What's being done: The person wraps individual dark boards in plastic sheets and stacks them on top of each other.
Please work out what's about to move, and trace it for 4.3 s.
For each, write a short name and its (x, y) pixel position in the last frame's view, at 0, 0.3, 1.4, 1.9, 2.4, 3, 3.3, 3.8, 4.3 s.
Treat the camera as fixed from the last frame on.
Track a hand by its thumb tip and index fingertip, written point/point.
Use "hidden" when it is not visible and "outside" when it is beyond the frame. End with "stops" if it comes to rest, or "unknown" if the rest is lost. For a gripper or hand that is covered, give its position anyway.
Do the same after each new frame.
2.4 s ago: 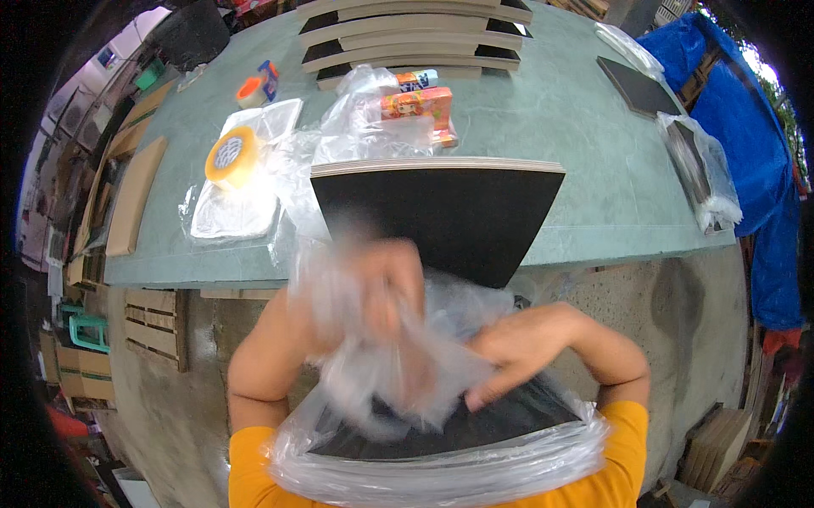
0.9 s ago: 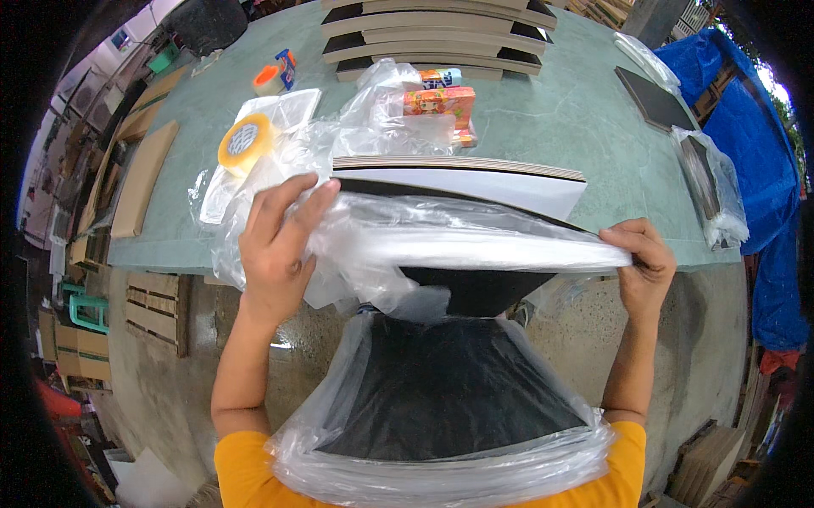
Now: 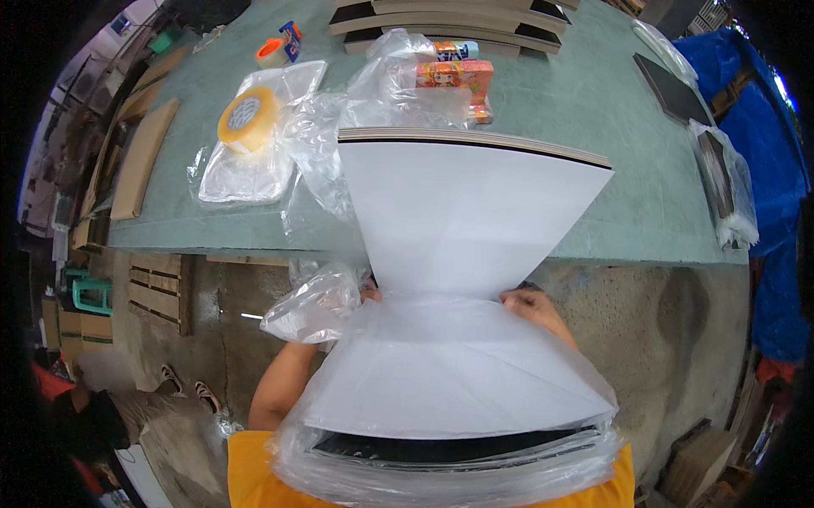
black and white board: (452, 368) (454, 381) (464, 401) stops
clear plastic bag: (452, 375) (454, 387) (464, 410) stops
clear plastic bag: hidden hidden (442, 249) (494, 248) (536, 282) (511, 280) (469, 270) (484, 308) (543, 278)
left hand: (359, 299)/(362, 292) (369, 305)/(370, 296) (448, 99)/(442, 124) (446, 216)/(419, 175) (460, 345)/(481, 322) (500, 283)/(506, 250) (276, 205)/(278, 198) (400, 261)/(396, 257) (494, 300)/(484, 288)
right hand: (513, 306)/(510, 307) (519, 294)/(518, 295) (490, 296)/(504, 284) (568, 245)/(569, 235) (584, 241)/(511, 238) (509, 276)/(507, 274) (610, 262)/(595, 262) (575, 280)/(561, 300) (532, 291)/(538, 261)

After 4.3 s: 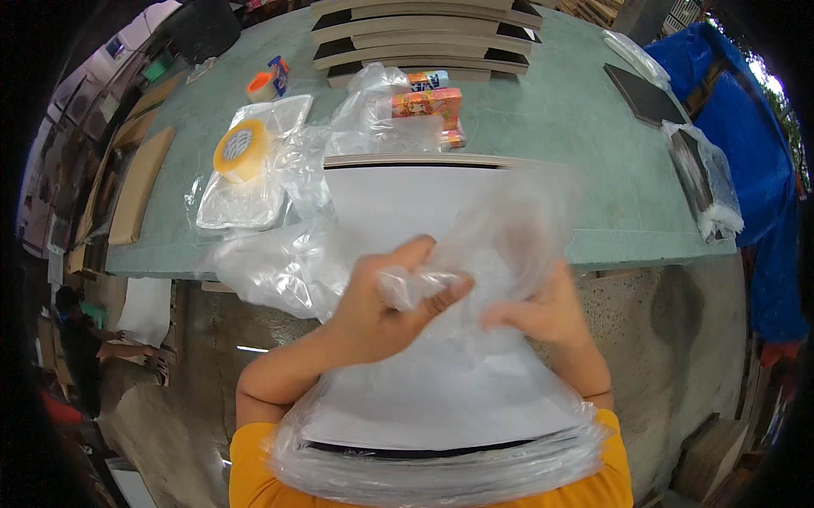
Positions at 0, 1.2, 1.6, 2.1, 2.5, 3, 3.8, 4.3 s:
black and white board: (426, 216) (426, 216) (444, 271) (438, 384) (441, 399) stops
clear plastic bag: (477, 260) (399, 221) (448, 262) (436, 388) (433, 399) (445, 398) stops
clear plastic bag: hidden hidden hidden hidden hidden (423, 317) (454, 273) (452, 283)
left hand: (459, 300)/(450, 290) (270, 195)/(268, 149) (300, 267)/(306, 221) (352, 308)/(348, 297) (429, 370)/(440, 358) (427, 203)/(421, 244) (427, 271)/(437, 258) (408, 237)/(412, 226)
right hand: (489, 286)/(495, 261) (570, 234)/(565, 184) (579, 282)/(570, 250) (505, 307)/(505, 306) (469, 377)/(445, 364) (457, 345)/(453, 340) (469, 320)/(467, 292) (490, 311)/(488, 277)

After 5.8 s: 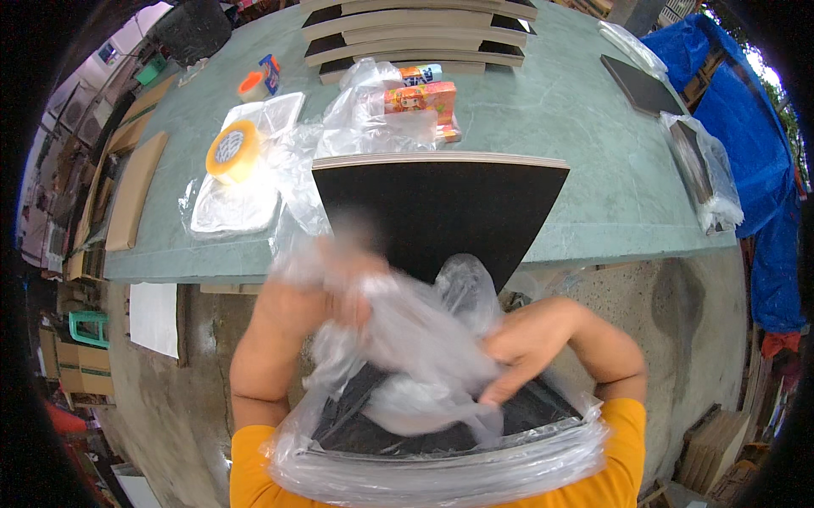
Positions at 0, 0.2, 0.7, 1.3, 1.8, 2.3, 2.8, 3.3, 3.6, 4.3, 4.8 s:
black and white board: (435, 222) (435, 222) (435, 222) (435, 222) (435, 222) (435, 222) (429, 316) (430, 372) (427, 396) stops
clear plastic bag: (420, 349) (471, 298) (483, 266) (438, 288) (417, 284) (416, 219) (425, 302) (432, 380) (433, 396) (431, 409) (431, 409)
clear plastic bag: hidden hidden hidden hidden hidden hidden hidden hidden hidden (424, 299) (454, 305)
left hand: (396, 354)/(413, 334) (394, 356)/(406, 337) (384, 336)/(391, 312) (332, 270)/(340, 253) (329, 314)/(327, 305) (288, 225)/(310, 156) (296, 301)/(307, 269) (355, 324)/(349, 315) (417, 352)/(415, 345) (421, 278)/(425, 246) (442, 307)/(435, 296)
right hand: (500, 373)/(503, 354) (527, 313)/(530, 290) (551, 251)/(541, 219) (522, 390)/(503, 367) (540, 307)/(544, 280) (572, 211)/(557, 159) (575, 297)/(563, 279) (534, 294)/(523, 293) (462, 368)/(451, 342) (466, 305)/(463, 297) (485, 274)/(487, 287)

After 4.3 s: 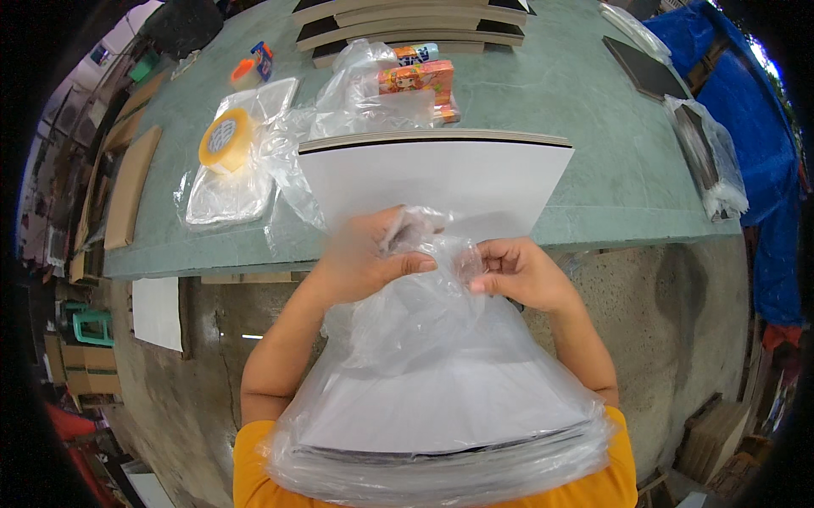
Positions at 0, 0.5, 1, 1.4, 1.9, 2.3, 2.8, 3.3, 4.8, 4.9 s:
black and white board: (435, 197) (435, 197) (435, 197) (435, 197) (435, 197) (435, 197) (422, 254) (445, 325) (431, 384) (431, 384)
clear plastic bag: (426, 286) (456, 296) (491, 314) (414, 294) (483, 309) (404, 232) (420, 230) (445, 331) (431, 392) (431, 392)
clear plastic bag: hidden hidden (283, 290) (301, 303) (319, 316) (308, 304) (298, 286) hidden (427, 263) (426, 257)
left hand: (423, 264)/(427, 230) (445, 295)/(438, 283) (448, 339)/(460, 305) (392, 258)/(406, 250) (378, 386)/(386, 378) (306, 250)/(299, 236) (281, 245)/(295, 190) (363, 299)/(362, 298) (429, 252)/(433, 210) (417, 236)/(410, 195)
right hand: (470, 292)/(467, 284) (490, 260)/(493, 273) (573, 262)/(565, 217) (466, 368)/(432, 341) (528, 293)/(530, 279) (597, 194)/(604, 170) (598, 246)/(589, 207) (502, 288)/(501, 285) (496, 213)/(463, 210) (468, 258)/(439, 240)

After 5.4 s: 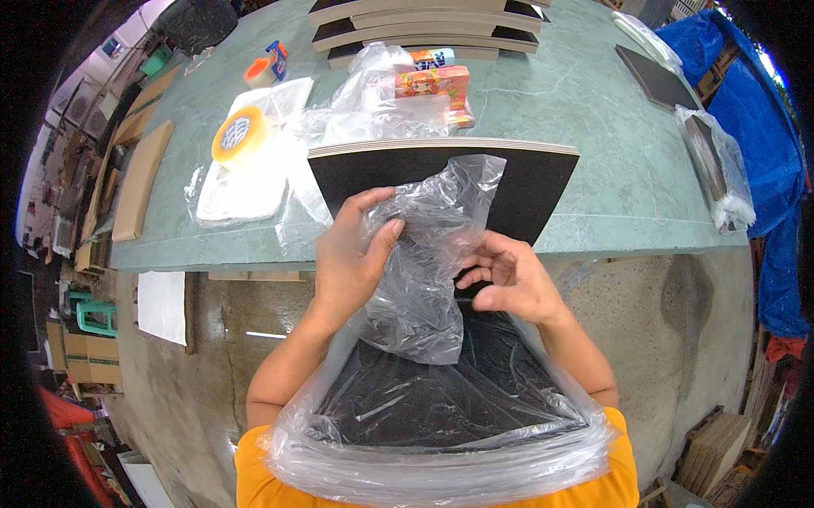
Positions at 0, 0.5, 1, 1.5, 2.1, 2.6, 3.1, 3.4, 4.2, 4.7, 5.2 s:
black and white board: (439, 197) (439, 197) (439, 197) (439, 197) (439, 197) (435, 247) (450, 317) (435, 385) (436, 368) stops
clear plastic bag: (426, 260) (445, 270) (494, 285) (508, 289) (492, 264) (443, 229) (450, 319) (434, 388) (427, 367) (436, 375) (436, 375)
bunch of crumpled clear plastic bags: (365, 102) (365, 102) (365, 102) (365, 102) (365, 102) (365, 102) (365, 102) (365, 102) (365, 102) (369, 101) (374, 79)
left hand: (398, 225)/(388, 195) (426, 285)/(412, 285) (465, 327)/(471, 314) (401, 298)/(415, 301) (373, 325)/(355, 318) (286, 231)/(314, 182) (353, 298)/(362, 302) (350, 397)/(361, 379) (391, 406)/(421, 392) (355, 106)/(346, 103) (347, 38)/(347, 36)
right hand: (460, 289)/(451, 258) (484, 256)/(484, 277) (547, 291)/(538, 220) (537, 412)/(484, 397) (590, 211)/(588, 192) (598, 236)/(597, 194) (514, 310)/(506, 305) (518, 330)/(515, 325) (527, 393)/(480, 387) (454, 319)/(449, 310) (454, 318)/(450, 309)

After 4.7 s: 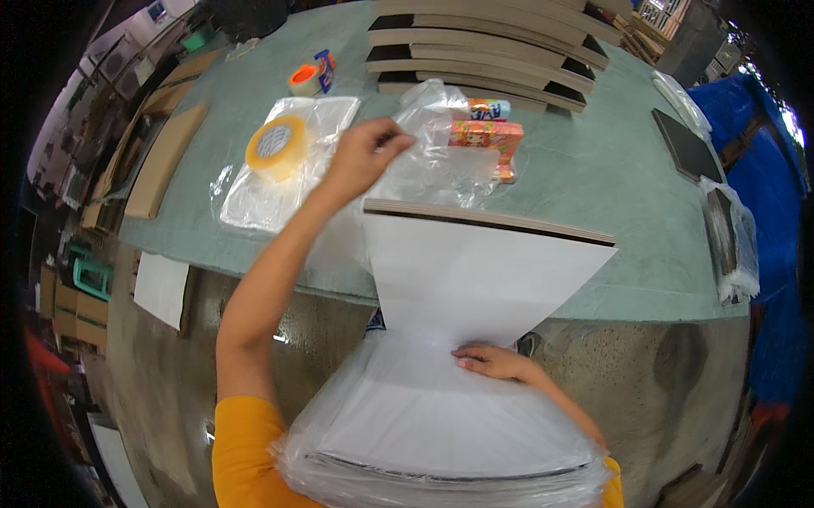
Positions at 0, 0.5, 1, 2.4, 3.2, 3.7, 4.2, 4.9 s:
clear plastic bag: hidden hidden hidden (623, 239) (443, 334) (451, 329) (459, 307) (434, 342)
bunch of crumpled clear plastic bags: (426, 146) (436, 124) (498, 89) (478, 143) (438, 150) stops
left hand: (411, 149)/(402, 142) (417, 75)/(415, 72) (482, 57)/(476, 52) (464, 103)/(463, 69) (394, 291)/(405, 286) (360, 291)/(371, 282) (348, 295)/(349, 279) (352, 283)/(353, 280)
right hand: (464, 365)/(459, 355) (464, 365)/(460, 354) (530, 106)/(538, 83) (628, 238)/(624, 257) (488, 358)/(478, 342) (552, 322)/(518, 290) (533, 368)/(539, 354) (530, 332)/(529, 334)

